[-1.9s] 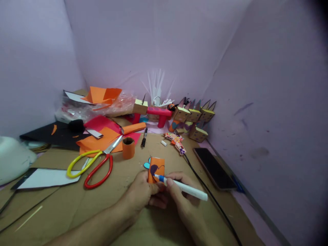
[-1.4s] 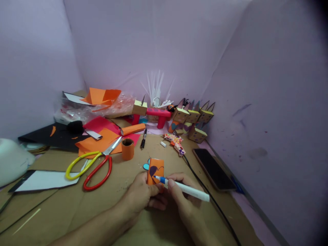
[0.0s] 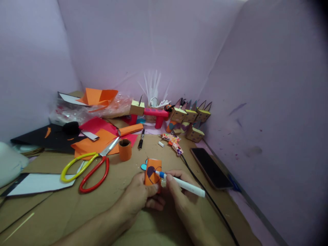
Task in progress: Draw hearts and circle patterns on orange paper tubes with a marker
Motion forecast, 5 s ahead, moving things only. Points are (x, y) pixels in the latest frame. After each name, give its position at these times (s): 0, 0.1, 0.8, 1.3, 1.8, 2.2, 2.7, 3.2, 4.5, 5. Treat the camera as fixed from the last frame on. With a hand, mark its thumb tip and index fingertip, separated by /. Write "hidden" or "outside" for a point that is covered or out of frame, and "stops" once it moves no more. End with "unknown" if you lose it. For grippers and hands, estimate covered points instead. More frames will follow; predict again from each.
white marker with blue collar: (182, 184) (182, 184) (185, 185) (184, 187) (182, 185) (182, 186) (179, 189) (179, 191) (177, 192) (182, 186)
right hand: (168, 176)/(165, 178) (168, 175)/(165, 178) (170, 176)/(167, 178) (169, 177)/(166, 178) (168, 177)/(166, 177) (167, 177)/(164, 177) (164, 181)/(161, 181) (163, 183)/(161, 183) (161, 184)/(159, 185) (169, 177)/(165, 178)

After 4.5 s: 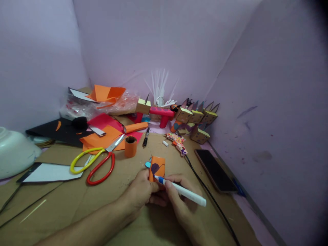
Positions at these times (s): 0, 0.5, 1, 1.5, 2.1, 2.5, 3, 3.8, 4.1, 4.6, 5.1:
white marker with blue collar: (182, 191) (187, 185) (183, 188) (191, 186) (193, 187) (192, 187) (190, 188) (185, 190) (184, 192) (191, 187) (189, 187)
right hand: (167, 182)/(164, 182) (174, 176)/(170, 177) (169, 179)/(166, 181) (176, 177)/(173, 179) (177, 175)/(174, 176) (178, 176)/(175, 177) (176, 178)/(172, 177) (170, 181)/(168, 180) (169, 182)/(166, 182) (177, 177)/(173, 177) (175, 177)/(171, 177)

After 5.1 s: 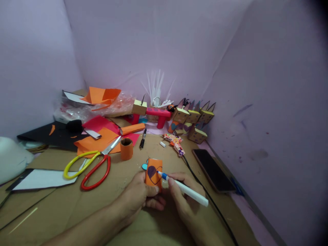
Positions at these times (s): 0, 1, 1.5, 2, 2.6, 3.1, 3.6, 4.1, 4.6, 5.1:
white marker with blue collar: (184, 189) (182, 193) (181, 195) (185, 188) (182, 192) (180, 194) (181, 193) (186, 188) (184, 188) (183, 193)
right hand: (170, 179)/(167, 179) (166, 186)/(163, 185) (166, 187)/(162, 185) (171, 179)/(168, 179) (167, 183)/(164, 185) (166, 185)/(163, 186) (166, 184)/(163, 185) (172, 178)/(169, 179) (169, 180)/(167, 179) (169, 184)/(166, 186)

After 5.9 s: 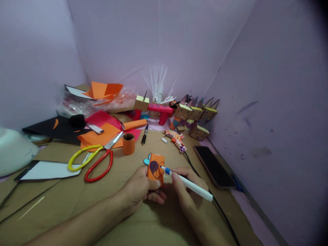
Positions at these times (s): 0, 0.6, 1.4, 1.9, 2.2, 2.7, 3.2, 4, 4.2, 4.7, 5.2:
white marker with blue collar: (188, 183) (184, 184) (188, 184) (183, 186) (183, 188) (184, 186) (185, 185) (184, 185) (186, 186) (183, 185) (183, 187)
right hand: (174, 174)/(171, 174) (170, 175)/(167, 176) (173, 176)/(170, 177) (168, 179)/(165, 179) (167, 180)/(164, 181) (169, 178)/(165, 179) (171, 177)/(167, 178) (169, 178)/(166, 181) (170, 177)/(168, 183) (168, 178)/(165, 181) (168, 179)/(165, 182)

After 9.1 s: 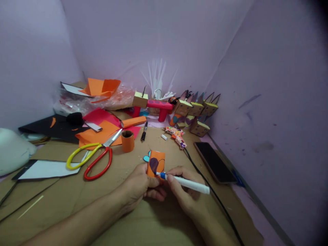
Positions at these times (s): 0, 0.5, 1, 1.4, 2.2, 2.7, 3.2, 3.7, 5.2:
white marker with blue collar: (184, 182) (184, 180) (191, 179) (189, 179) (187, 181) (185, 183) (186, 179) (186, 182) (186, 182)
right hand: (169, 175)/(166, 177) (170, 174)/(166, 174) (176, 170)/(172, 172) (174, 170)/(171, 170) (172, 173)/(169, 176) (169, 178)/(167, 183) (172, 171)/(169, 170) (170, 176)/(167, 179) (171, 175)/(168, 179)

